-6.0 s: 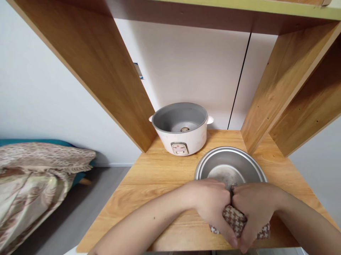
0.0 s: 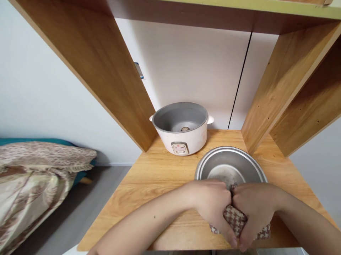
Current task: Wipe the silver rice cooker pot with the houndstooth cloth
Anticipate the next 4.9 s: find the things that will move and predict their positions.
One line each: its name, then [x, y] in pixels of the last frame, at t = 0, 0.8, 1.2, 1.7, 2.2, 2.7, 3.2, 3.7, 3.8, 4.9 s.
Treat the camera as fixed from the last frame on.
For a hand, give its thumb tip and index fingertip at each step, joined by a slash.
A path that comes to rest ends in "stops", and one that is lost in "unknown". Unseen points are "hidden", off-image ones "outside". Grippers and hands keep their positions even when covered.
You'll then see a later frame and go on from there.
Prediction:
left hand: [236, 252]/[217, 222] [235, 250]/[217, 219] outside/[218, 221] outside/[219, 222] outside/[217, 221] outside/[218, 224] [233, 254]/[219, 223] stops
right hand: [243, 254]/[242, 229] [242, 251]/[245, 225] [250, 251]/[255, 222] [257, 251]/[255, 222] outside/[246, 227] [244, 254]/[246, 226] [244, 254]/[245, 226] [246, 254]/[245, 226] outside/[246, 228] outside/[246, 230]

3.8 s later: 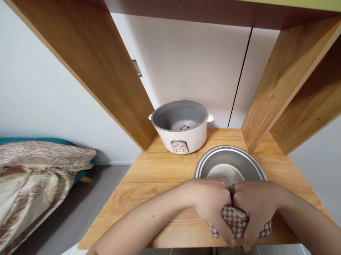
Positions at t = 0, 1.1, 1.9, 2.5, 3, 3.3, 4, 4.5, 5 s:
left hand: [233, 251]/[217, 221] [233, 251]/[215, 220] [230, 250]/[215, 219] [227, 241]/[217, 213] [232, 249]/[217, 218] stops
right hand: [246, 254]/[245, 226] outside/[245, 228] [247, 254]/[249, 229] [242, 249]/[249, 226] [241, 249]/[245, 222] [242, 251]/[246, 224] [242, 250]/[244, 221] [243, 250]/[240, 224] [246, 251]/[238, 225]

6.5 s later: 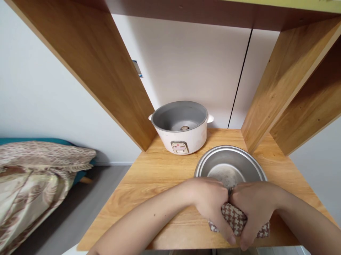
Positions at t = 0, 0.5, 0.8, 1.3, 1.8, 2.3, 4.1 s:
left hand: [232, 249]/[215, 220] [233, 249]/[213, 220] [234, 249]/[214, 219] [234, 248]/[215, 219] [233, 248]/[212, 219] [241, 216]/[215, 210] outside/[215, 220]
right hand: [245, 251]/[240, 226] [247, 252]/[242, 224] [248, 254]/[241, 226] [246, 253]/[241, 228] outside/[240, 227] outside/[249, 235] outside/[241, 232]

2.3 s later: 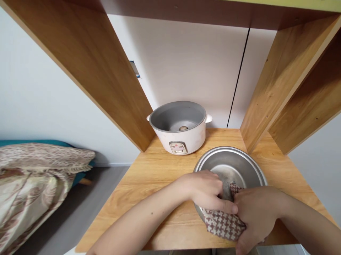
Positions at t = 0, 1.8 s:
left hand: [239, 216]/[214, 210] [233, 254]/[213, 220]
right hand: outside/[247, 235] outside/[240, 231]

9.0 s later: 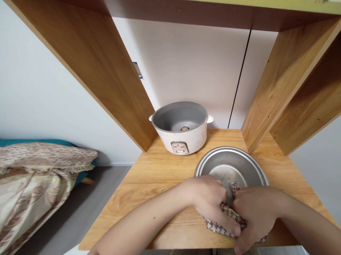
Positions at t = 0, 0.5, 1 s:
brown and white houndstooth cloth: [232, 215] [227, 222] [233, 222]
left hand: [240, 239]/[217, 217] [235, 235]/[221, 212] outside/[211, 227]
right hand: outside/[249, 234] outside/[247, 233] outside/[243, 232]

